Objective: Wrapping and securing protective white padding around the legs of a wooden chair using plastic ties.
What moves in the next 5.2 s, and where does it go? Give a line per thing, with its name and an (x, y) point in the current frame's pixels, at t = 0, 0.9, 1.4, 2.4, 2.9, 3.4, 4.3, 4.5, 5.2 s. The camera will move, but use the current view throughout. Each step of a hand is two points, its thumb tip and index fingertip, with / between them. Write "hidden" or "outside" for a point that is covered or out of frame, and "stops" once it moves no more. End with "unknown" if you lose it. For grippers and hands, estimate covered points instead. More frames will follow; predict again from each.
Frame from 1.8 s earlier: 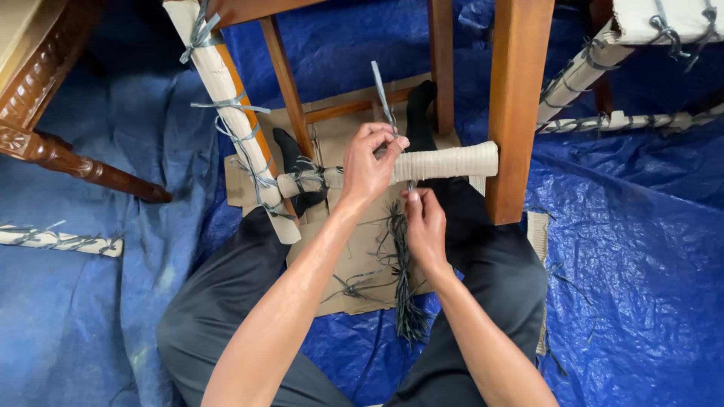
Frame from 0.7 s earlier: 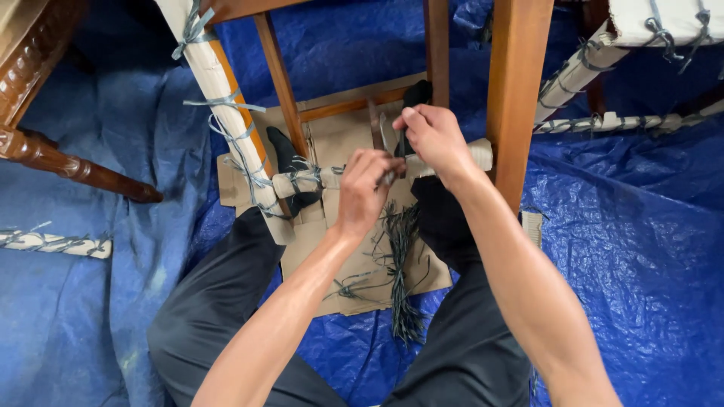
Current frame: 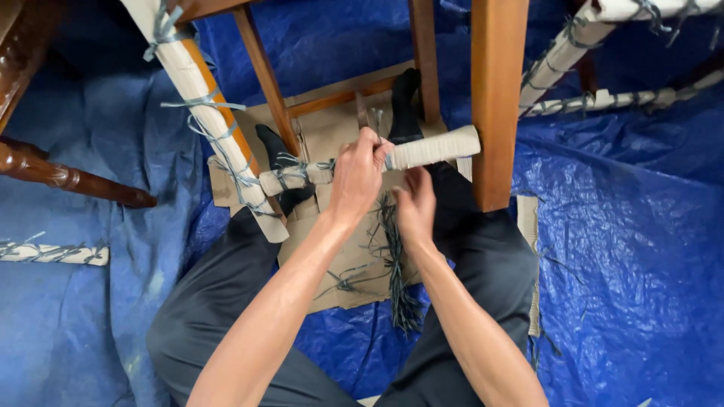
grey-blue plastic tie: (388, 159) (386, 161) (383, 165) (400, 172) (393, 161) (388, 158) (392, 160) (388, 156) (381, 138)
left hand: (389, 146)/(378, 148) (390, 187)/(397, 168) (387, 175)/(386, 163) (388, 161)/(382, 160) (392, 151)/(390, 149) (381, 131)/(377, 129) (389, 183)/(395, 188) (376, 179)/(376, 187) (374, 127)/(368, 129)
right hand: (403, 185)/(410, 166) (403, 172)/(405, 180) (395, 171)/(391, 163) (402, 172)/(399, 162) (393, 172)/(400, 169) (406, 193)/(415, 181) (385, 142)/(394, 141) (387, 137)/(392, 139) (383, 154)/(382, 147)

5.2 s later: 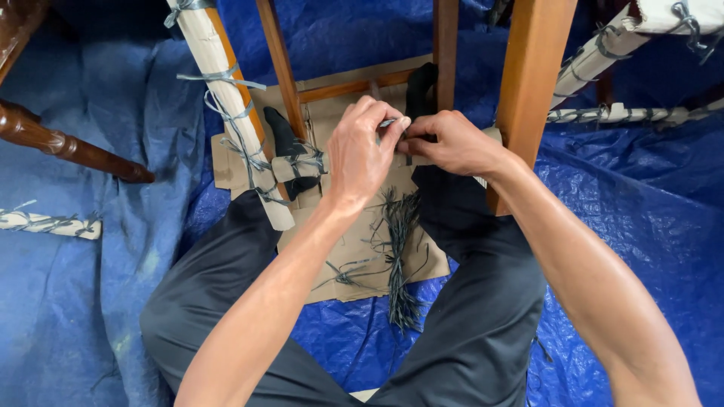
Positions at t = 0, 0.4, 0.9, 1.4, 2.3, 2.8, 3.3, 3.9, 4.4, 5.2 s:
grey-blue plastic tie: (403, 133) (405, 142) (409, 150) (409, 143) (413, 147) (419, 141) stops
small tangle of tie scraps: (343, 276) (343, 276) (343, 276) (343, 276) (343, 276) (343, 276) (360, 260) (366, 289) (362, 292) (347, 298)
left hand: (404, 121)/(396, 123) (403, 159)/(400, 154) (405, 155)/(405, 133) (407, 153)/(397, 130) (403, 131)/(398, 132) (382, 168)/(382, 162) (359, 255)/(367, 246) (320, 220)/(319, 214) (365, 247)/(368, 242) (378, 316)/(377, 294)
right hand: (404, 150)/(403, 142) (409, 142)/(407, 145) (413, 149)/(417, 152) (417, 152)/(415, 137) (420, 166)/(426, 162) (437, 200)/(445, 193) (412, 222)/(409, 216) (370, 277)/(371, 281) (371, 241)/(363, 239) (408, 214)/(400, 221)

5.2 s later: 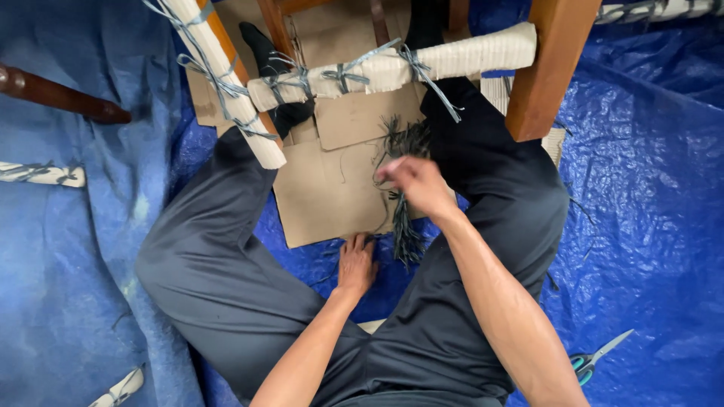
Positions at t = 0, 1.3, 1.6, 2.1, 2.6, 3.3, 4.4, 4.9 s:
grey-blue plastic tie: hidden (348, 208) (355, 211) (342, 205) (395, 173) (436, 86) (433, 69) (438, 42)
small tangle of tie scraps: (343, 249) (350, 239) (359, 239) (346, 232) (362, 253) stops
left hand: (376, 266)/(375, 243) (349, 231)/(348, 219) (371, 244)/(367, 228) (356, 230)/(337, 216) (358, 248)/(354, 238) (434, 37)/(407, 44) (425, 87)/(425, 72) (417, 60)/(427, 43)
right hand: (402, 158)/(393, 166) (346, 202)/(341, 207) (352, 192)/(346, 200) (344, 202)/(339, 210) (400, 155)/(393, 155) (436, 76)/(432, 76) (447, 71)/(455, 73) outside

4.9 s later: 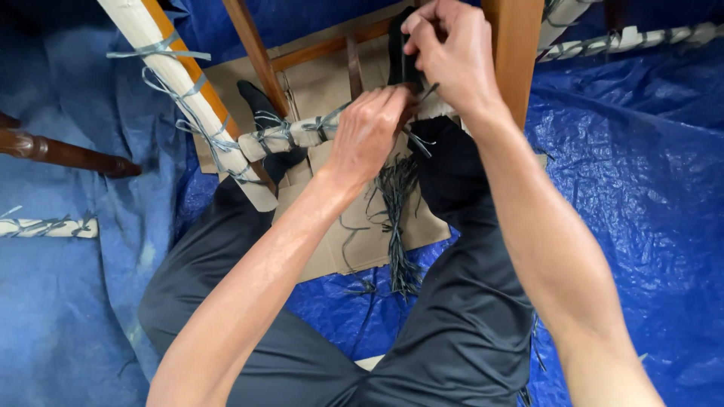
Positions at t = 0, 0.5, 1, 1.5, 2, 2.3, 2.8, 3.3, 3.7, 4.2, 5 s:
left hand: (399, 112)/(406, 98) (410, 68)/(399, 75) (409, 56)/(399, 66) (418, 113)/(422, 101) (425, 104)/(418, 94) (396, 97)/(416, 87) (415, 80)/(404, 98) (396, 57)/(385, 68) (407, 90)/(407, 90) (414, 78)/(408, 76) (423, 78)/(414, 77)
right hand: (417, 20)/(411, 29) (422, 117)/(421, 101) (423, 146)/(414, 151) (448, 108)/(450, 106) (415, 114)/(416, 99) (418, 111)/(416, 106) (423, 101)/(424, 89) (415, 140)/(420, 140) (428, 84)/(437, 86) (418, 96)/(417, 91) (421, 102)/(413, 94)

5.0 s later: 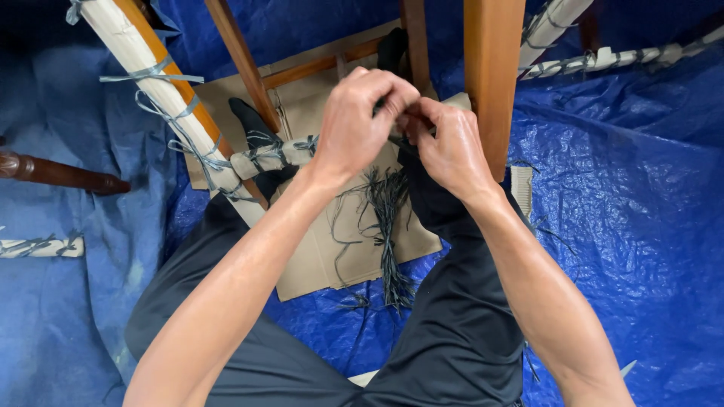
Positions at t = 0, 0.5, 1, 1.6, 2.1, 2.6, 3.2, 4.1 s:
bundle of dark plastic ties: (387, 237) (387, 237) (387, 237) (387, 237) (387, 237) (387, 237) (387, 237) (371, 250)
left hand: (414, 97)/(406, 95) (397, 122)/(405, 102) (396, 110)/(401, 102) (403, 111)/(404, 106) (402, 110)/(400, 101) (401, 109)/(397, 105) (309, 255)/(321, 254) (320, 271)/(333, 266)
right hand: (413, 118)/(405, 111) (404, 125)/(409, 118) (410, 115)/(416, 110) (410, 114)/(421, 114) (411, 124)/(419, 122) (409, 141)/(416, 137) (395, 209)/(401, 206) (368, 253)/(379, 248)

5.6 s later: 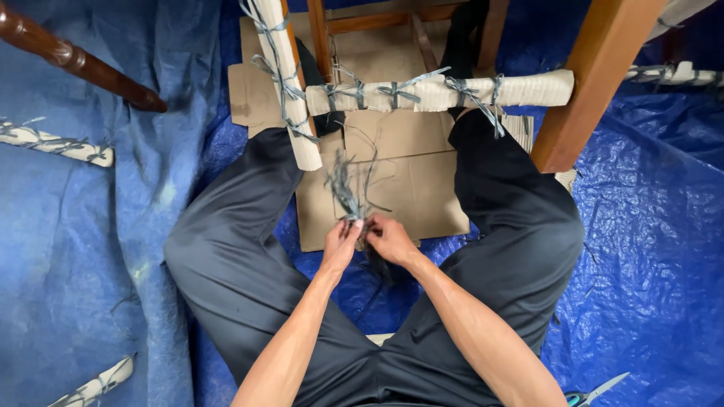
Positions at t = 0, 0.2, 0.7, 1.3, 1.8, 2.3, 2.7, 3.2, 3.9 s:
grey-blue plastic tie: hidden hidden (380, 198) (468, 168) (507, 114) (515, 105) (541, 102) (553, 102) (537, 82)
bundle of dark plastic ties: (361, 226) (358, 226) (366, 230) (379, 244) (393, 243) (392, 249) stops
left hand: (357, 221)/(362, 220) (359, 224)/(363, 219) (371, 233)/(378, 231) (382, 250)/(377, 253) (394, 238)/(382, 234) (543, 59)/(528, 54) (587, 19)/(571, 23) (530, 122)/(540, 117) (559, 52)/(542, 51)
right hand: (368, 234)/(365, 228) (366, 230)/(365, 227) (382, 199)/(381, 199) (475, 158)/(466, 162) (511, 101)/(506, 97) (507, 103)/(506, 95) (524, 124)/(509, 126) (589, 67)/(574, 79) (536, 122)/(529, 114)

